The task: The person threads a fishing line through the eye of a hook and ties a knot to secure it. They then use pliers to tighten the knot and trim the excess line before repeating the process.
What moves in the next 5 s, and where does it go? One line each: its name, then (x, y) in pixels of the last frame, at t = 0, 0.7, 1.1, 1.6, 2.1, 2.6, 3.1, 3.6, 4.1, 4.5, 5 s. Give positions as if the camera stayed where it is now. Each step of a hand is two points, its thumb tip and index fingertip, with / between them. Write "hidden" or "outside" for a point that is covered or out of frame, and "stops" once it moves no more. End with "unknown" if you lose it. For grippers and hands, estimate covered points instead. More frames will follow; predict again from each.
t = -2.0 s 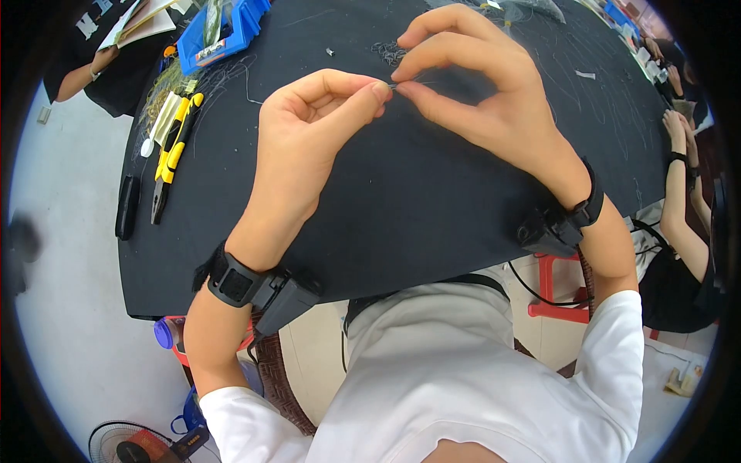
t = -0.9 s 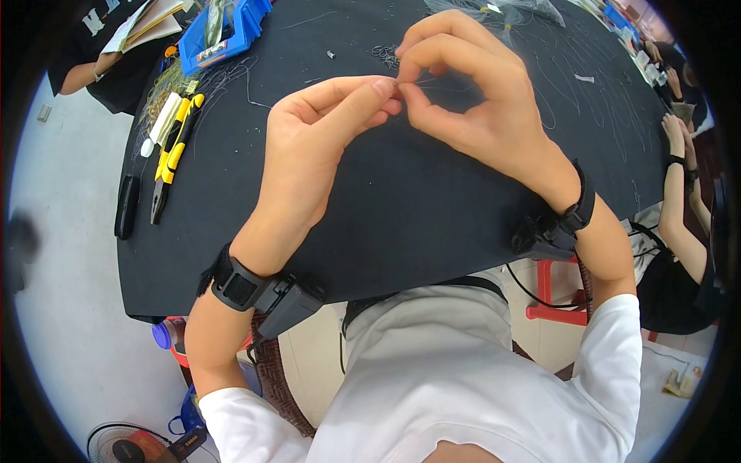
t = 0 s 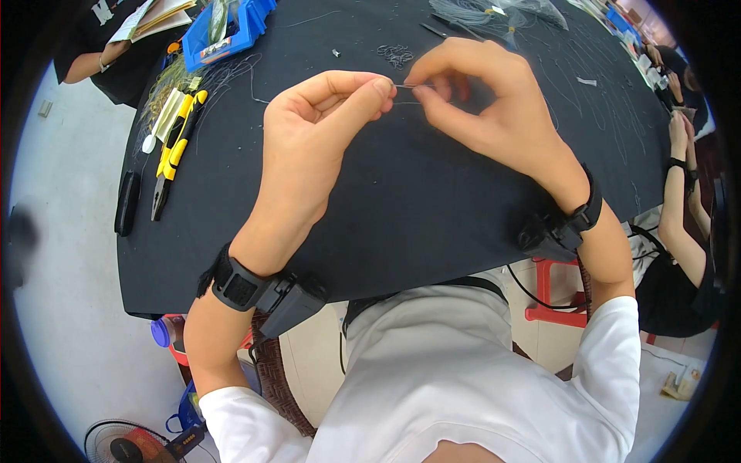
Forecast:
thin fishing line with small hook: (403, 86) (402, 84) (407, 83) (408, 75) (408, 77) (408, 80) (403, 84) (403, 79) (416, 90) (421, 94) (404, 80)
left hand: (380, 89)/(386, 81) (372, 81)/(381, 74) (378, 82)/(387, 74) (374, 74)/(387, 70) (374, 76)/(390, 72) (384, 83)/(399, 78) (374, 83)/(385, 75) (378, 83)/(384, 73) (398, 100)/(399, 87) (403, 103)/(405, 90) (372, 80)/(384, 71)
right hand: (430, 95)/(430, 83) (436, 93)/(445, 87) (433, 93)/(433, 79) (436, 88)/(432, 78) (436, 88)/(433, 80) (429, 94)/(433, 88) (429, 96)/(440, 92) (439, 90)/(438, 83) (451, 78)/(446, 68) (449, 73)/(449, 68) (429, 104)/(435, 105)

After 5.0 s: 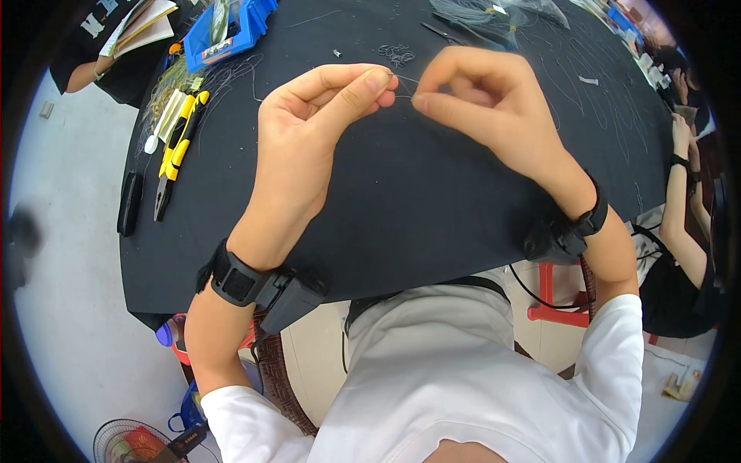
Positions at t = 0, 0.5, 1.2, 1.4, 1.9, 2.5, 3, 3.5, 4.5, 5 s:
thin fishing line with small hook: (404, 80) (405, 96) (411, 90) (398, 90) (416, 100) (418, 92) (417, 85) (422, 87) (430, 98) (448, 117)
left hand: (371, 81)/(384, 72) (394, 95)/(393, 87) (385, 87)/(397, 81) (375, 81)/(383, 73) (404, 102)/(401, 97) (402, 100)/(403, 87) (382, 93)/(386, 66) (388, 93)/(388, 72) (408, 112)/(400, 87) (420, 122)/(421, 105)
right hand: (429, 104)/(435, 105) (436, 106)/(431, 99) (439, 96)/(442, 90) (430, 117)/(434, 111) (445, 96)/(436, 86) (445, 97)/(451, 88) (442, 132)/(431, 122) (448, 145)/(437, 131) (464, 144)/(437, 117) (474, 87)/(466, 65)

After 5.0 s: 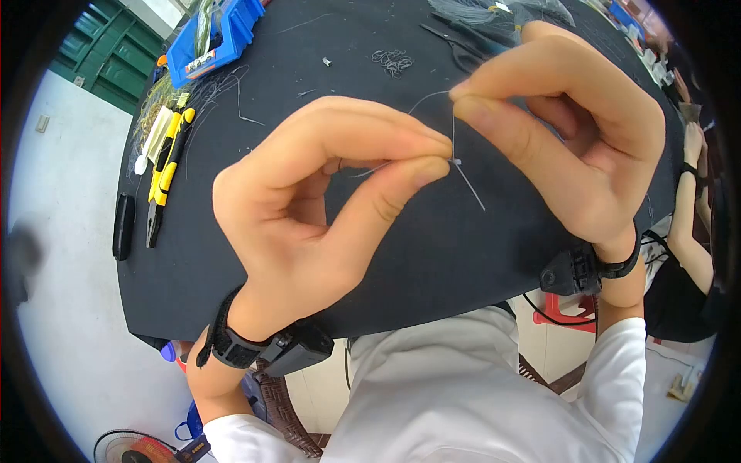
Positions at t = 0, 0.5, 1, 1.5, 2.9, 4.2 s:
thin fishing line with small hook: (456, 160) (422, 124) (435, 137) (452, 156) (431, 138) (438, 140)
left hand: (421, 167)/(422, 145) (383, 141)/(390, 122) (393, 150)/(398, 126) (411, 166)/(418, 140) (399, 150)/(405, 130) (400, 152)/(411, 132)
right hand: (489, 114)/(480, 87) (458, 161)/(451, 145) (479, 170)/(455, 151) (473, 147)/(473, 139) (442, 174)/(445, 167) (450, 152)/(458, 148)

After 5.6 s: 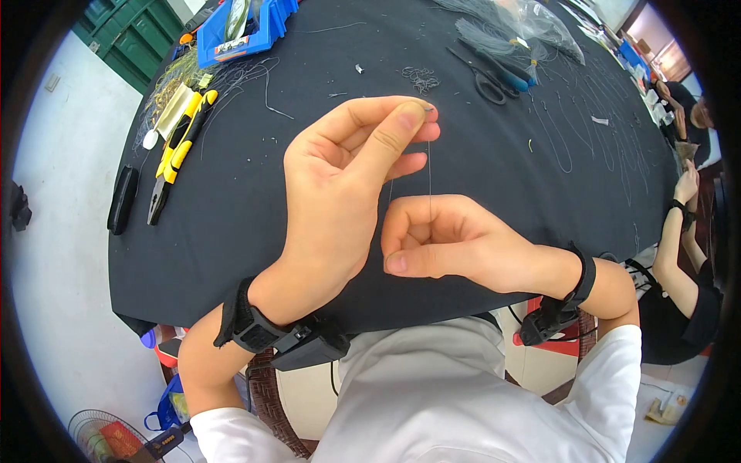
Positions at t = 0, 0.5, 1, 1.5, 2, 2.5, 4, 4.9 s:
thin fishing line with small hook: (430, 156) (443, 161) (434, 102) (394, 78) (336, 61) (337, 59) (351, 19) outside
black pliers with blue handles: (498, 65) (498, 65) (498, 65) (499, 59) (533, 12) (462, 77) (475, 64) hidden
left hand: (410, 111)/(421, 105) (434, 130)/(449, 129) (412, 99)/(419, 98) (369, 75)/(369, 66) (318, 45)/(321, 35) (314, 29)/(319, 19) (309, 28)/(322, 27) (278, 32)/(291, 27)
right hand: (398, 248)/(400, 268) (413, 209)/(432, 255) (452, 165)/(416, 153) (512, 68)/(526, 73) (561, 29)/(540, 34) (475, 148)/(500, 125) (508, 138)/(490, 141) unknown

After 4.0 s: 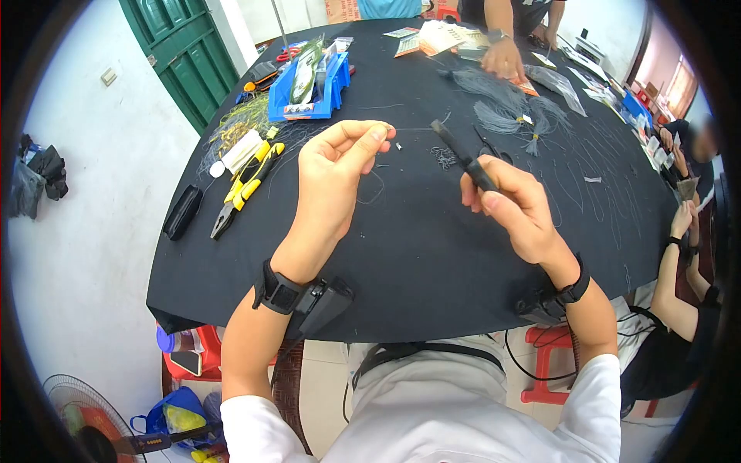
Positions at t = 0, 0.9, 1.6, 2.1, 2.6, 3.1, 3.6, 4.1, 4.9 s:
thin fishing line with small hook: (405, 128) (399, 108) (388, 104) (390, 110) (385, 107) (402, 132) (445, 179) stops
black pliers with blue handles: (465, 160) (600, 106) (639, 107) (621, 106) (614, 106) (453, 219) stops
left hand: (382, 130)/(387, 128) (360, 124)/(365, 120) (350, 120)/(357, 114) (353, 121)/(357, 119) (350, 120)/(353, 116) (387, 134)/(389, 122) (426, 182)/(439, 167) (437, 184)/(442, 151) (438, 182)/(440, 171)
right hand: (485, 199)/(477, 201) (617, 139)/(600, 156) (649, 134)/(638, 149) (635, 128)/(623, 145) (621, 124)/(610, 142) (476, 231)/(482, 221) (459, 192)/(453, 177) (460, 184)/(454, 177) (456, 181)/(449, 174)

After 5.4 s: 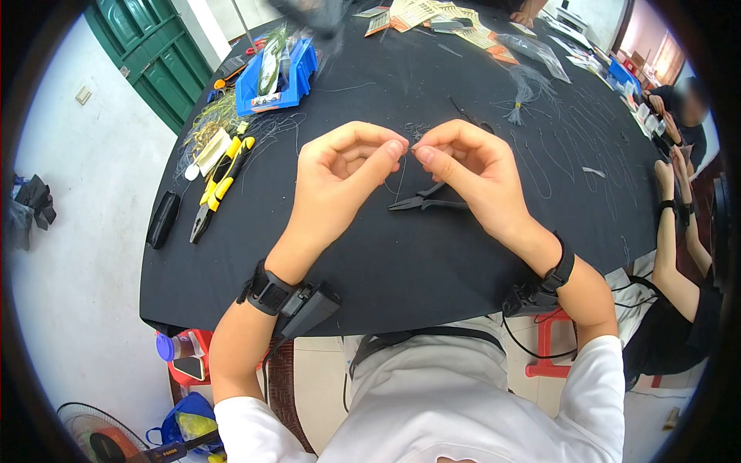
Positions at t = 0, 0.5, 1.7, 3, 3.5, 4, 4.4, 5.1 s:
thin fishing line with small hook: (409, 152) (411, 156) (432, 141) (449, 128) (442, 133) (427, 143) (419, 149) (408, 145)
bundle of gray fishing lines: (315, 21) (315, 21) (305, 121) (289, 114) (256, 119) (246, 152) stops
left hand: (398, 153)/(400, 141) (401, 157)/(403, 144) (293, 138)/(280, 130) (320, 126)/(294, 120) (251, 103)/(242, 107) (340, 110)/(339, 111) (413, 162)/(417, 145) (393, 142)/(393, 140)
right hand: (422, 156)/(418, 152) (424, 165)/(428, 158) (459, 144)/(459, 140) (469, 131)/(468, 128) (462, 137)/(462, 134) (453, 133)/(449, 131) (434, 154)/(432, 144) (431, 163)/(424, 149)

